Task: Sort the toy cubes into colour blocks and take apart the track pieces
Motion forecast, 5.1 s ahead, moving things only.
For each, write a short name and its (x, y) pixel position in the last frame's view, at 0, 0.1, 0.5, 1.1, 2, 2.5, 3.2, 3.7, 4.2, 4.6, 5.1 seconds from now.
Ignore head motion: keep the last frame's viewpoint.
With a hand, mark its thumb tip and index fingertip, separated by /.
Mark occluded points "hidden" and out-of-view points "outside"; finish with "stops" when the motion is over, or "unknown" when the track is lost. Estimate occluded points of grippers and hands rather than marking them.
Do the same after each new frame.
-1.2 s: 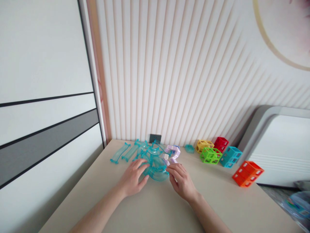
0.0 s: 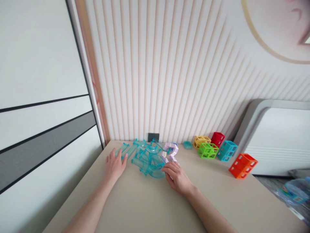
teal translucent wavy track piece: (123, 149) (123, 149) (122, 150) (127, 147) (151, 172) (172, 152) (169, 152) (168, 152) (168, 153) (168, 153) (164, 155)
left hand: (125, 155)/(121, 150) (123, 154)/(119, 150) (118, 157)/(119, 153) (124, 153)/(125, 147) (145, 177)/(149, 168) (146, 173)/(149, 161) (143, 170)/(148, 166) (141, 169)/(146, 166) (140, 167)/(144, 158) (137, 166)/(142, 157) (141, 167)/(144, 156)
right hand: (166, 172)/(161, 172) (166, 172)/(161, 172) (166, 172)/(160, 172) (166, 173)/(161, 172) (166, 175)/(162, 173) (178, 161)/(176, 160) (175, 162)/(174, 160) (174, 162)/(173, 161) (174, 162)/(172, 161) (174, 162)/(173, 160) (171, 167)/(169, 164)

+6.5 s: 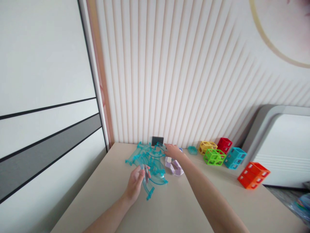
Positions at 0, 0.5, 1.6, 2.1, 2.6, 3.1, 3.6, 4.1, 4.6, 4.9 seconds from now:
teal translucent wavy track piece: (145, 179) (148, 179) (144, 178) (147, 179) (153, 175) (157, 176) (157, 179) (147, 177) (153, 183) (156, 187)
teal translucent wavy track piece: (159, 149) (159, 149) (177, 147) (165, 183) (168, 176) (168, 176) (166, 177) (170, 174) (170, 195) (170, 197)
left hand: (144, 169)/(149, 170) (147, 171)/(152, 173) (146, 172)/(148, 177) (150, 169)/(149, 176) (151, 172)/(154, 169) (156, 177)/(156, 169) (157, 180)/(157, 167) (147, 170)/(153, 171) (153, 175)/(158, 172) (157, 180)/(162, 172)

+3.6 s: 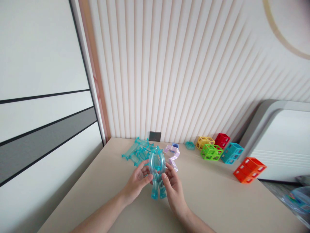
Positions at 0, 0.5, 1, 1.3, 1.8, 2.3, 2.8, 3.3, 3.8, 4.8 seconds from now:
teal translucent wavy track piece: (153, 173) (142, 172) (148, 177) (151, 182) (152, 179) (148, 167) (153, 163) (160, 162) (160, 161) (161, 167)
teal translucent wavy track piece: (162, 172) (166, 169) (165, 190) (165, 191) (161, 183) (151, 170) (155, 165) (161, 164) (161, 163) (162, 170)
left hand: (152, 174)/(153, 162) (143, 165)/(148, 166) (149, 169)/(154, 167) (152, 175)/(158, 167) (152, 173)/(156, 166) (143, 162)/(142, 154) (144, 164)/(143, 155) (143, 161)/(145, 157) (143, 163)/(146, 158) (146, 169)/(149, 170)
right hand: (164, 174)/(164, 163) (165, 175)/(170, 165) (163, 185)/(159, 184) (162, 187)/(156, 185) (161, 185)/(154, 179) (163, 181)/(160, 170) (167, 169)/(168, 159) (176, 165)/(176, 153) (177, 162)/(177, 150) (179, 159)/(176, 151)

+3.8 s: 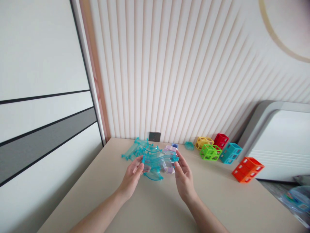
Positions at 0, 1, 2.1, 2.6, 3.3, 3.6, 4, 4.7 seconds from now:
teal translucent wavy track piece: (160, 161) (161, 167) (161, 166) (159, 166) (165, 170) (164, 168) (163, 168) (166, 173)
teal translucent wavy track piece: (161, 163) (162, 169) (162, 168) (160, 168) (165, 172) (165, 170) (163, 170) (166, 177)
left hand: (143, 163)/(146, 158) (146, 169)/(149, 170) (144, 166)/(146, 166) (141, 162)/(143, 162) (150, 176)/(152, 161) (150, 172)/(151, 162) (150, 171)/(150, 161) (152, 177)/(152, 164)
right hand: (177, 162)/(177, 150) (178, 159)/(175, 151) (179, 161)/(177, 152) (179, 164)/(176, 153) (180, 164)/(177, 159) (179, 166)/(175, 159) (175, 167)/(174, 159) (187, 150)/(190, 143)

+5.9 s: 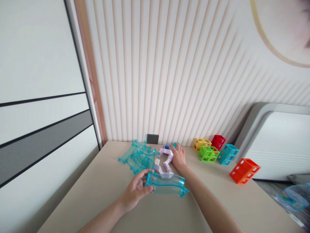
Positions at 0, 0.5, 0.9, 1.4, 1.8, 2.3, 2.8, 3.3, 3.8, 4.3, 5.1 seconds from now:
teal translucent wavy track piece: (167, 184) (164, 176) (165, 179) (168, 191) (168, 192) (168, 193) stops
teal translucent wavy track piece: (167, 187) (164, 179) (165, 183) (168, 194) (168, 195) (168, 197) stops
blue magnetic tile block: (167, 148) (167, 148) (167, 148) (165, 149) (169, 148) (195, 166) (264, 208) (258, 202) (255, 197) stops
left hand: (152, 187)/(154, 173) (150, 182)/(150, 169) (153, 188)/(152, 173) (154, 196)/(156, 179) (155, 200)/(157, 181) stops
right hand: (174, 152)/(170, 146) (181, 150)/(178, 144) (186, 155)/(176, 154) (171, 155)/(163, 149) (172, 152)/(168, 142) (194, 168)/(195, 157) (259, 203)/(253, 197) (257, 205)/(255, 194) (254, 201)/(253, 194) (263, 203)/(255, 196) (263, 206)/(256, 197)

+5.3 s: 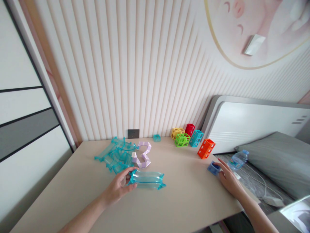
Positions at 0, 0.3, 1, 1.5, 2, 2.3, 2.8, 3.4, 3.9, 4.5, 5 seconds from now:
teal translucent wavy track piece: (147, 179) (147, 179) (148, 177) (143, 163) (155, 149) (166, 142) (152, 140) (148, 139) stops
teal translucent wavy track piece: (147, 183) (147, 182) (148, 181) (143, 165) (154, 151) (165, 144) (151, 141) (148, 140) stops
purple and white snake puzzle: (142, 155) (142, 155) (142, 155) (142, 155) (142, 155) (142, 155) (142, 155) (142, 155) (141, 155) (149, 152) (140, 162)
left hand: (136, 184)/(137, 170) (135, 184)/(138, 170) (136, 183)/(137, 169) (130, 171)/(130, 161) (125, 168)/(124, 156) (127, 169)/(129, 156) (127, 169)/(127, 163) (126, 167)/(125, 163) (126, 165)/(125, 161) (126, 165)/(126, 160) (125, 167)/(125, 156)
right hand: (219, 171)/(214, 164) (213, 169)/(212, 162) (208, 167)/(211, 157) (156, 165)/(156, 151) (164, 154)/(168, 145) (171, 146)/(177, 142) (156, 144)/(160, 139) (156, 144)/(155, 142) (145, 158)/(147, 150) (156, 149)/(155, 148) (150, 154)/(148, 153)

